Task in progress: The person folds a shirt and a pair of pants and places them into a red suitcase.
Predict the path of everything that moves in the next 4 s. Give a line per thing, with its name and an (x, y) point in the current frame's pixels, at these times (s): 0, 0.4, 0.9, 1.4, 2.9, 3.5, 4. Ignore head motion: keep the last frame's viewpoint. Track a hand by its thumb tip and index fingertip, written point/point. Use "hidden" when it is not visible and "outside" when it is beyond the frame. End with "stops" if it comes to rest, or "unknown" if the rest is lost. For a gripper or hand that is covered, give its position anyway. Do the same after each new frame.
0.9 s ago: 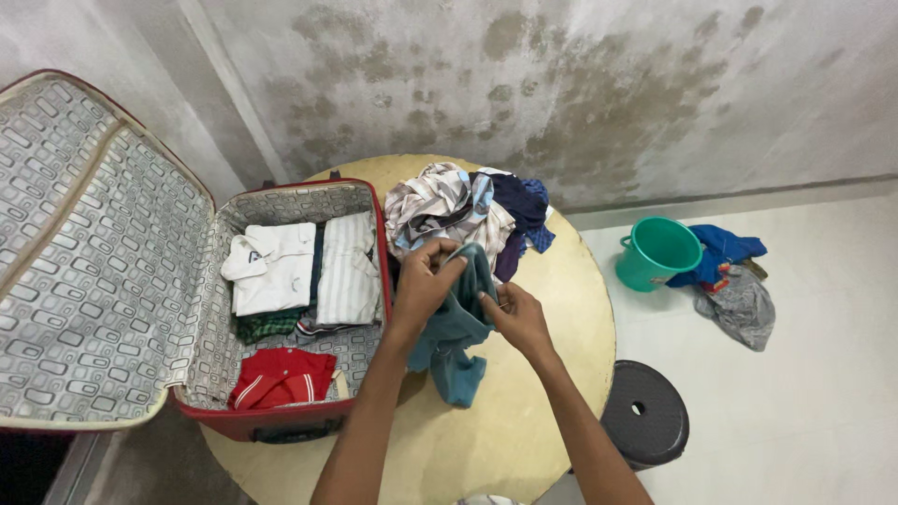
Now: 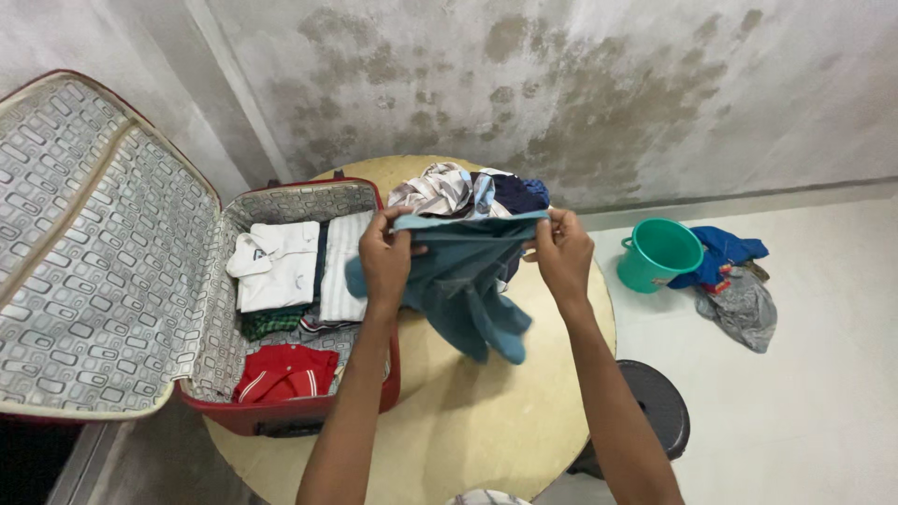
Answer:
teal T-shirt: (460, 275) (456, 279) (485, 314) (492, 316) (475, 336) (453, 213) (453, 213)
left hand: (407, 226)/(414, 211) (403, 220)/(410, 203) (477, 248)/(480, 227) (508, 356)/(495, 321) (461, 377)/(452, 351) (445, 390)/(441, 376) (471, 373)/(470, 360)
right hand: (541, 216)/(540, 214) (541, 224)/(537, 222) (491, 251)/(484, 250) (519, 254)/(509, 254) (515, 325)/(493, 320) (490, 322)/(472, 325) (504, 337)/(489, 337)

